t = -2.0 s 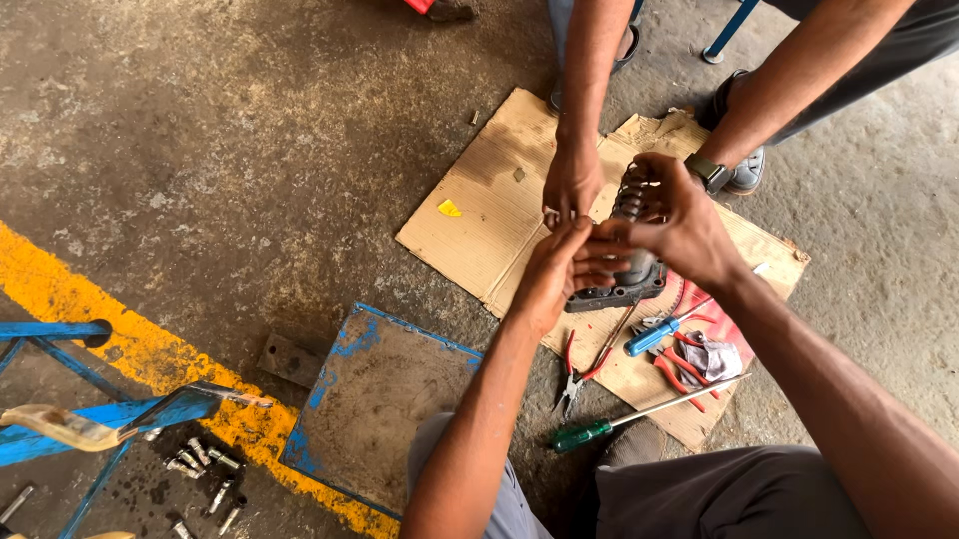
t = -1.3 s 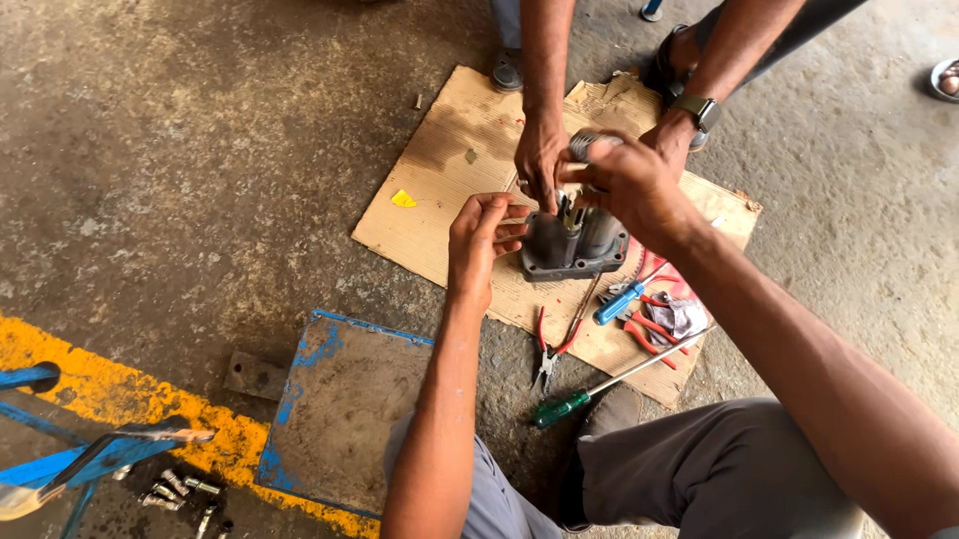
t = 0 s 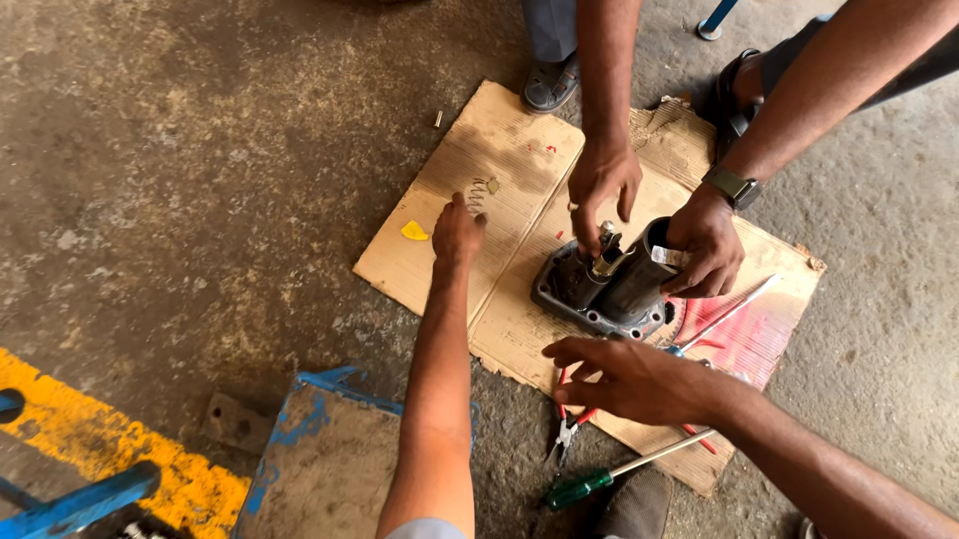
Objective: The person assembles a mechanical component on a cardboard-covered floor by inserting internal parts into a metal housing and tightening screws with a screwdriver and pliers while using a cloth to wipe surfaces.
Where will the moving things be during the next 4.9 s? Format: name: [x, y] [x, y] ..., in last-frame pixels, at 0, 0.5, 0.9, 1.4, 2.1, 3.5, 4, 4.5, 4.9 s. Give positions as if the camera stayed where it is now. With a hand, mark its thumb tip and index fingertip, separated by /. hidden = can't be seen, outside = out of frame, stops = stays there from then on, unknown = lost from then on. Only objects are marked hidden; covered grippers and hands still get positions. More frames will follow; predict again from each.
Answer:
metal coil spring: [478, 196] [475, 173] stops
metal cylinder housing: [614, 281] [614, 281] [614, 281] [638, 289] [627, 291] [623, 290] [618, 298] [626, 303] [625, 286]
left hand: [484, 218]/[461, 204] [500, 253]/[486, 233] [569, 275]/[565, 259] [579, 319]/[568, 301] [578, 339]/[571, 312] [579, 344]/[573, 317] [579, 340]/[571, 315] [587, 328]/[581, 294] [611, 264]/[592, 197]
right hand: [561, 388]/[544, 353] [543, 380]/[533, 340] [529, 388]/[520, 348] [583, 382]/[566, 347] [612, 360]/[594, 327] [610, 367]/[593, 332] [606, 371]/[589, 337] [657, 283]/[645, 268] [651, 268]/[653, 232]

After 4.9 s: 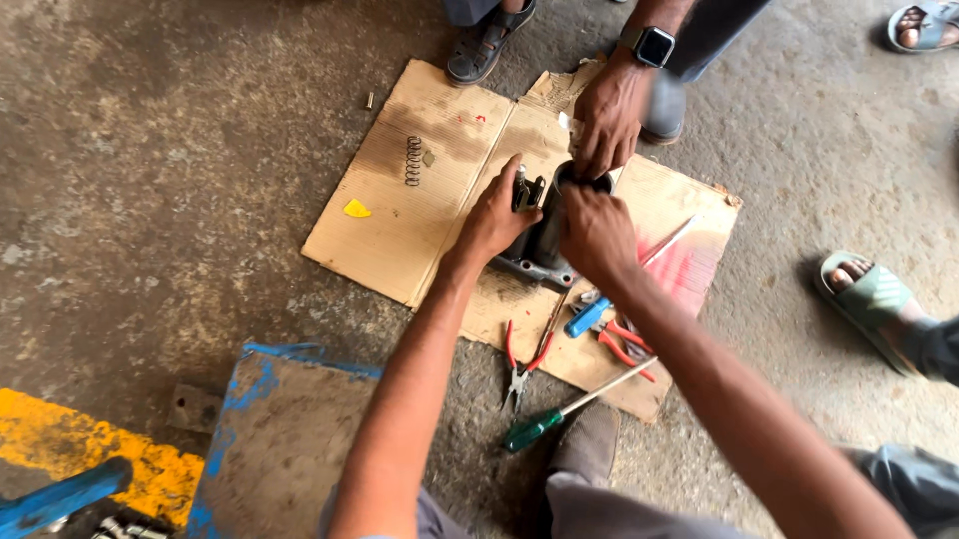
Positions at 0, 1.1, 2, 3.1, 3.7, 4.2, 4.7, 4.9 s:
left hand: [540, 214]/[514, 153] [532, 239]/[513, 189] [530, 201]/[525, 163] [542, 213]/[523, 159] [524, 218]/[512, 179] [526, 259]/[519, 235] [515, 264]/[508, 243] [510, 263]/[503, 243]
right hand: [568, 211]/[567, 177] [576, 240]/[567, 221] [589, 208]/[586, 197] [594, 210]/[590, 211] [588, 215]/[581, 207] [586, 227]/[576, 210] [592, 228]/[579, 216] [606, 234]/[592, 223]

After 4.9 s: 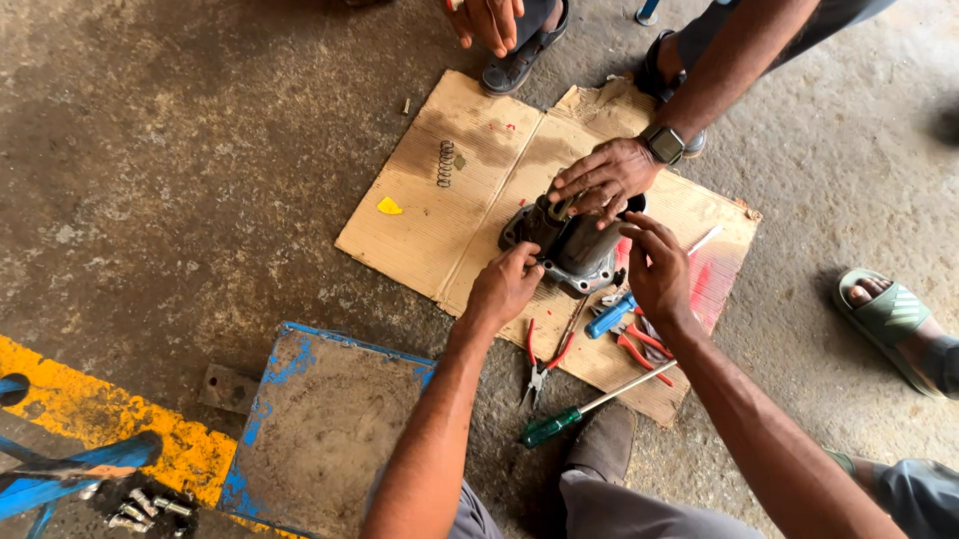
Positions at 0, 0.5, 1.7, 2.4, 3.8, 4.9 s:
metal cylinder housing: [575, 244] [574, 239] [570, 255] [583, 236] [579, 220] [583, 236]
left hand: [540, 267]/[533, 249] [536, 270]/[529, 251] [429, 359]/[412, 351] [534, 241]/[525, 232] [549, 230]/[546, 222] [561, 210]/[553, 208]
right hand: [634, 241]/[622, 230] [636, 242]/[617, 237] [627, 249]/[612, 243] [537, 262]/[551, 235] [606, 208]/[595, 197] [555, 205]/[547, 203]

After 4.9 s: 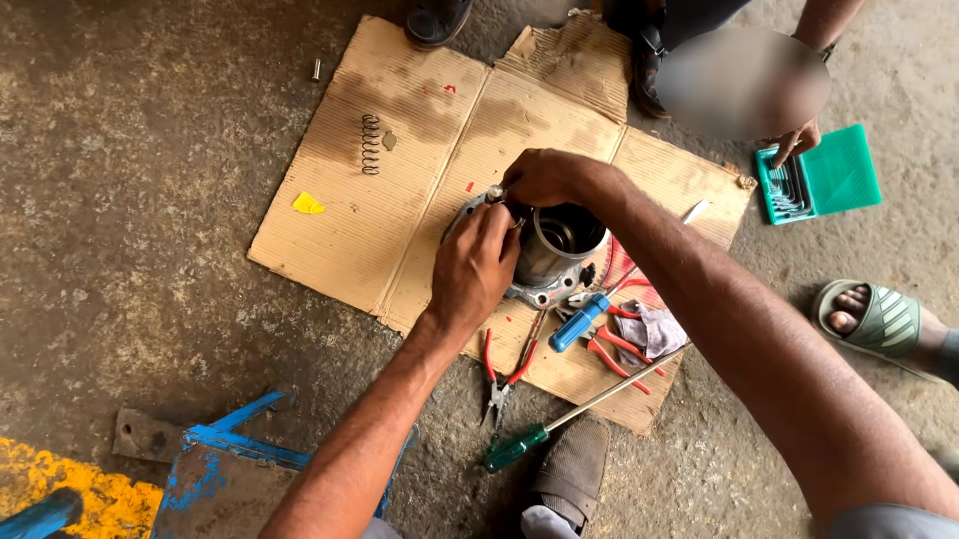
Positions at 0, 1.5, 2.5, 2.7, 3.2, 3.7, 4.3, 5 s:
metal cylinder housing: [545, 252] [542, 252] [533, 253] [533, 261] [533, 258] [553, 247] [553, 247] [521, 267]
left hand: [516, 230]/[504, 231] [504, 237]/[504, 217] [506, 250]/[483, 226] [487, 247]/[480, 225] [483, 246]/[471, 221] [499, 266]/[497, 240] [414, 255]/[414, 242] [411, 281]/[409, 266]
right hand: [515, 203]/[507, 196] [511, 197]/[514, 194] [512, 163]/[520, 173] [535, 196]/[540, 187] [568, 177]/[562, 169] [583, 156]/[575, 152] [569, 182]/[559, 178] [569, 177]/[564, 181]

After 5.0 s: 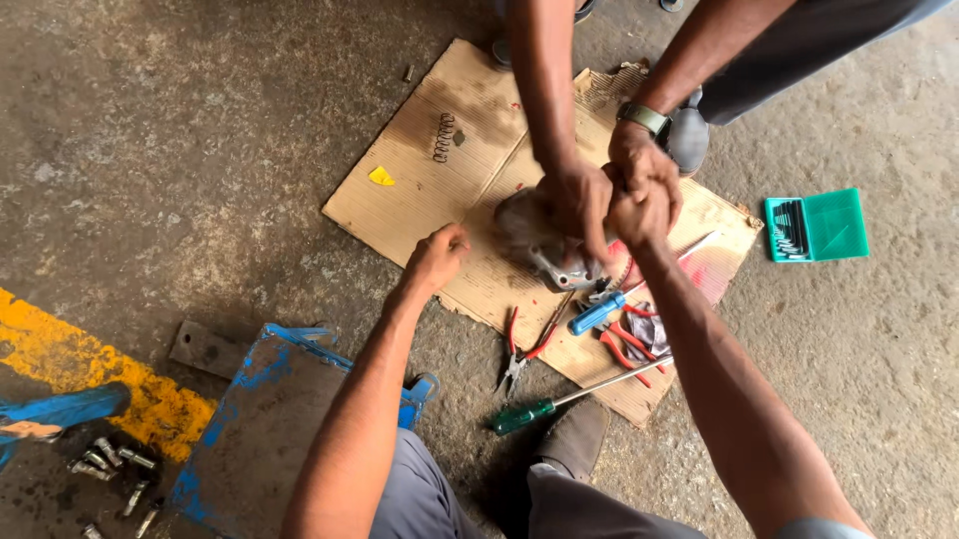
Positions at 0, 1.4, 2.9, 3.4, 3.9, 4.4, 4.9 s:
metal cylinder housing: [562, 247] [588, 220] [578, 225] [576, 225] stops
left hand: [464, 247]/[463, 237] [580, 191]/[572, 138] [558, 202]/[554, 164] [573, 210]/[558, 162] stops
right hand: [615, 171]/[609, 177] [623, 158]/[615, 166] [564, 182]/[597, 175] [562, 174]/[587, 156] [566, 178]/[584, 158] [566, 184]/[590, 155] [577, 187]/[597, 172]

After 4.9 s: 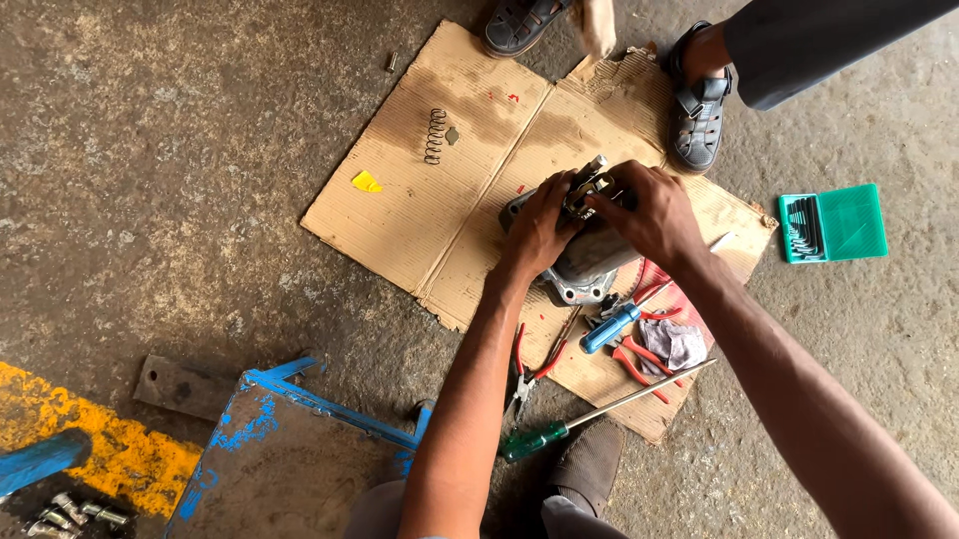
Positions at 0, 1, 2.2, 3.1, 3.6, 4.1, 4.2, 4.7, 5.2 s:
metal cylinder housing: [583, 247] [587, 246] [563, 240] [561, 241] [576, 248] [590, 233] stops
left hand: [581, 223]/[571, 171] [573, 227]/[574, 178] [545, 212]/[554, 225] [545, 214]/[555, 228] [546, 192]/[562, 192] [571, 212]/[558, 178] [579, 215]/[562, 179] [576, 207]/[561, 186] [578, 200]/[565, 185]
right hand: [594, 204]/[615, 185] [612, 194]/[596, 177] [563, 267]/[578, 254] [576, 250]/[576, 238] [610, 192]/[606, 195] [632, 150]/[629, 159] [630, 148]/[630, 158] [580, 181]/[603, 176] [580, 173]/[599, 170]

